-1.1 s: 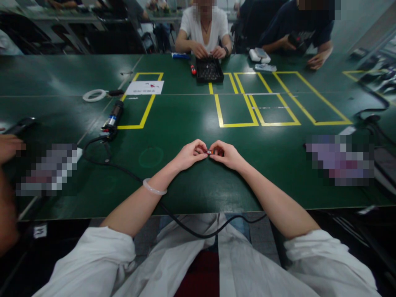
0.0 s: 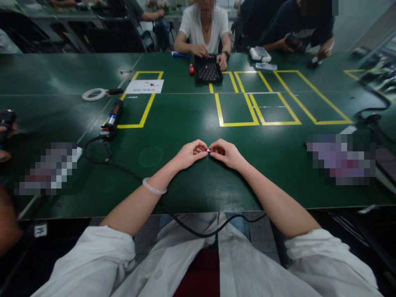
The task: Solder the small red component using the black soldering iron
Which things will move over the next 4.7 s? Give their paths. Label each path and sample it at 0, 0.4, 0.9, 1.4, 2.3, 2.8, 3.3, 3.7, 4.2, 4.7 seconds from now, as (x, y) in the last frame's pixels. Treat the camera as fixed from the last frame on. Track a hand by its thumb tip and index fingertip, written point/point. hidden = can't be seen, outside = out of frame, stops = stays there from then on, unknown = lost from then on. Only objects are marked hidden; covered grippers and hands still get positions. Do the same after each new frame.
black corded soldering iron: (113, 117) (113, 117) (113, 117) (113, 117) (113, 117) (128, 120) (193, 129) (208, 135) stops
left hand: (209, 154)/(207, 150) (208, 151)/(208, 150) (209, 155)/(207, 150) (206, 149)/(206, 148) (123, 133)/(107, 127) (138, 138)/(126, 130) (194, 151)/(189, 136) (204, 157)/(202, 139) stops

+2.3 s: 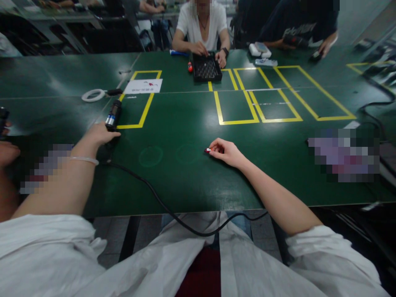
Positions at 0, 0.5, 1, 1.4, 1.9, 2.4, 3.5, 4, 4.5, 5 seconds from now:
black corded soldering iron: (113, 118) (127, 121) (191, 128) (206, 134) (207, 135) (207, 134) (207, 132) (203, 130) (145, 118) (116, 116)
small red component: (207, 151) (207, 151) (208, 150) (209, 149) (209, 149) (207, 151) (206, 150) (198, 148) (145, 132) (118, 128)
left hand: (123, 133)/(107, 127) (137, 138)/(126, 131) (194, 150)/(188, 135) (204, 156)/(202, 138) (206, 158)/(204, 140) (206, 158)/(204, 139) (207, 154)/(203, 137) (199, 151)/(196, 133) (149, 134)/(140, 121) (122, 131)/(112, 121)

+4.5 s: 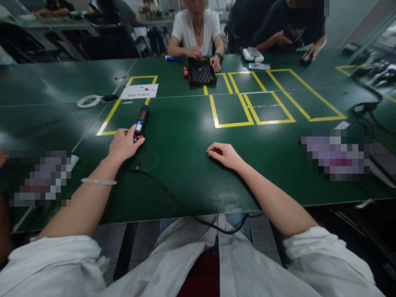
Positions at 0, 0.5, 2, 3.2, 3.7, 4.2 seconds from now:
black corded soldering iron: (140, 124) (111, 122) (106, 122) stops
small red component: (140, 137) (113, 134) (148, 123) (200, 147) stops
left hand: (144, 139)/(136, 127) (118, 136)/(107, 127) (149, 125)/(148, 123) (200, 146)/(200, 147) (202, 149)/(200, 147) (200, 145)/(201, 147)
right hand: (210, 153)/(208, 154) (208, 154)/(207, 154) (203, 148)/(203, 152) (200, 150)/(202, 146) (202, 144)/(204, 146) (203, 142)/(206, 145)

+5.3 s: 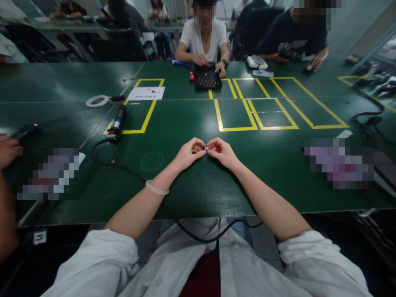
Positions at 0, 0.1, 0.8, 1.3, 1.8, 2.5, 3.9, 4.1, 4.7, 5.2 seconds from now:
black corded soldering iron: (118, 122) (118, 122) (118, 122) (118, 122) (118, 122) (118, 122) (127, 123) (151, 128) (199, 137) (200, 139)
left hand: (207, 152)/(204, 147) (207, 152)/(204, 147) (206, 152)/(204, 148) (207, 152)/(205, 148) (206, 152)/(205, 148) (202, 149)/(204, 145) (137, 141)/(127, 130) (158, 147)/(149, 134) (201, 160)/(199, 144) (202, 161)/(200, 145)
right hand: (206, 151)/(208, 147) (207, 152)/(209, 147) (206, 151)/(208, 148) (207, 152)/(208, 148) (206, 153)/(208, 149) (207, 152)/(209, 149) (205, 152)/(207, 149) (204, 151)/(207, 149) (209, 152)/(212, 149) (207, 156)/(208, 155)

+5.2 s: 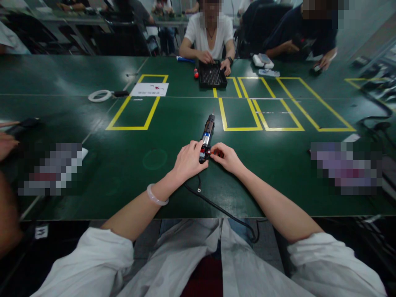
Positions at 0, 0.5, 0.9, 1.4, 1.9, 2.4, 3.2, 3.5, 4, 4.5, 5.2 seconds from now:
black corded soldering iron: (206, 139) (207, 138) (206, 137) (195, 132) (134, 120) (121, 120) stops
small red component: (209, 153) (209, 151) (207, 151) (192, 147) (134, 133) (124, 132) (182, 148) (208, 155) stops
left hand: (206, 160)/(204, 144) (207, 160)/(204, 143) (210, 154)/(202, 140) (195, 149)/(190, 135) (140, 135)/(129, 127) (127, 136)/(120, 130) (208, 147)/(211, 137) (209, 151)/(212, 143) (210, 152)/(208, 155) (212, 158)/(209, 155) (211, 159)/(208, 154)

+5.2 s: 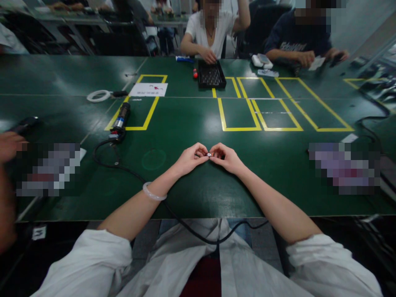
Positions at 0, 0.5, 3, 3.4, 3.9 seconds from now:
black corded soldering iron: (121, 120) (121, 120) (125, 121) (154, 124) (205, 134)
left hand: (210, 159)/(207, 154) (209, 160)/(207, 153) (137, 139)/(126, 130) (163, 142)/(155, 131) (203, 155)/(202, 139)

